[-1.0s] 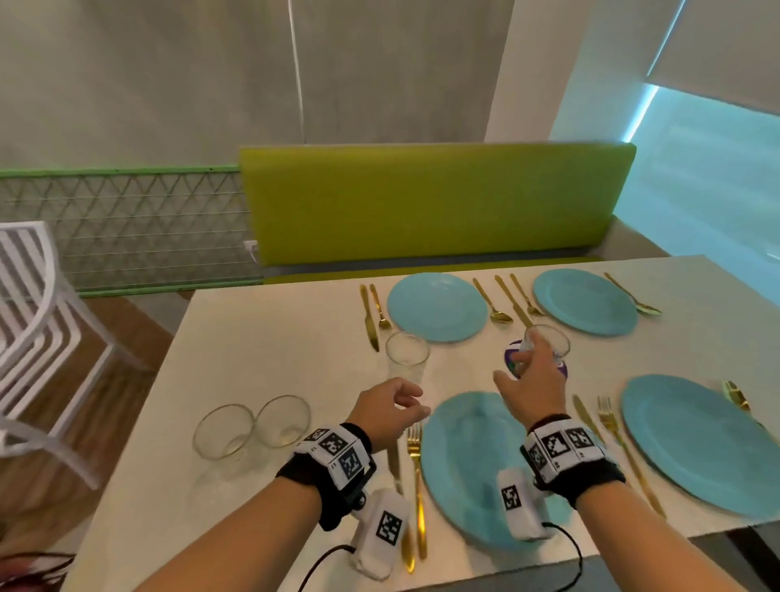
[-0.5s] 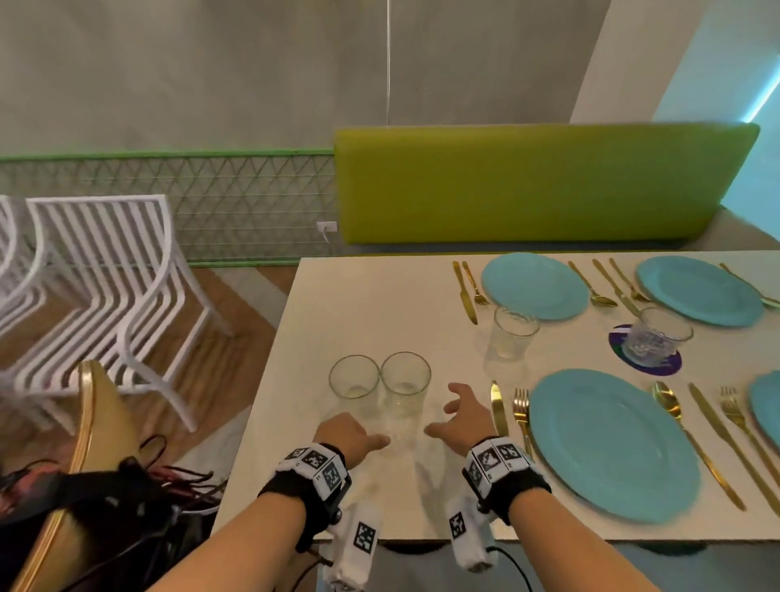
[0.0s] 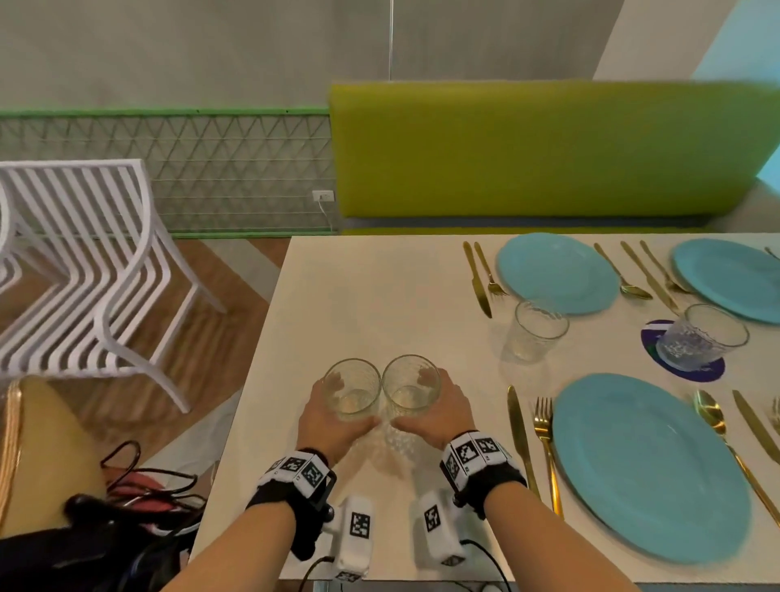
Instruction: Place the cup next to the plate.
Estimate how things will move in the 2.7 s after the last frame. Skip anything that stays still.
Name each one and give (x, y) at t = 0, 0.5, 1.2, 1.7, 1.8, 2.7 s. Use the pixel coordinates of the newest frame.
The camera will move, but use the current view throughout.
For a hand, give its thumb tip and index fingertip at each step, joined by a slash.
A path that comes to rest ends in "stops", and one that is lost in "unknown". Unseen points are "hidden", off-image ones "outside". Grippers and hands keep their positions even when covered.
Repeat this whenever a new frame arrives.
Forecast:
clear textured drinking glass: (352, 389) (428, 345) outside outside outside outside
clear textured drinking glass: (411, 387) (528, 359) outside outside outside outside
left hand: (376, 421)/(337, 375) (459, 386)/(417, 331) outside outside/(745, 331) outside/(745, 327) outside
right hand: (394, 419)/(421, 371) (501, 388)/(530, 351) outside outside outside outside

